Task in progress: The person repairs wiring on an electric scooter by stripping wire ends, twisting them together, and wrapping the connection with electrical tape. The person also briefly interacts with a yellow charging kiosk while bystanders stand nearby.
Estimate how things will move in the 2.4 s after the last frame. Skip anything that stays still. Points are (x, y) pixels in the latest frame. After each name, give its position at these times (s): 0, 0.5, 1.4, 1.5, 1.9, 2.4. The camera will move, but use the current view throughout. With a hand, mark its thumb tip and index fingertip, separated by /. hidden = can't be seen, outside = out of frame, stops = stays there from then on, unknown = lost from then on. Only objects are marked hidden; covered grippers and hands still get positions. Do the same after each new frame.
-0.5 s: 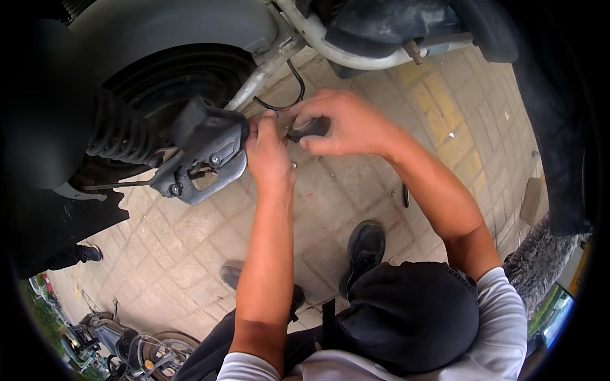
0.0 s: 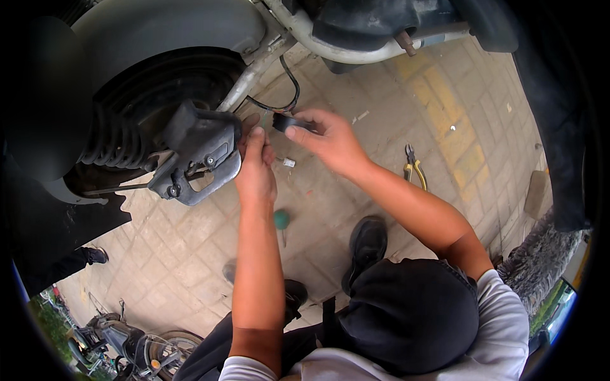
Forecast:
black electrical tape roll: (292, 123) (277, 122) (281, 125) stops
left hand: (258, 127)/(258, 119) (261, 132)/(263, 116) (261, 132)/(267, 112) (261, 132)/(266, 112) (260, 131)/(267, 114) (273, 136)/(261, 123)
right hand: (288, 135)/(292, 127) (281, 133)/(280, 121) (284, 135)/(283, 124) (284, 136)/(284, 124) (284, 137)/(282, 124) (286, 146)/(291, 113)

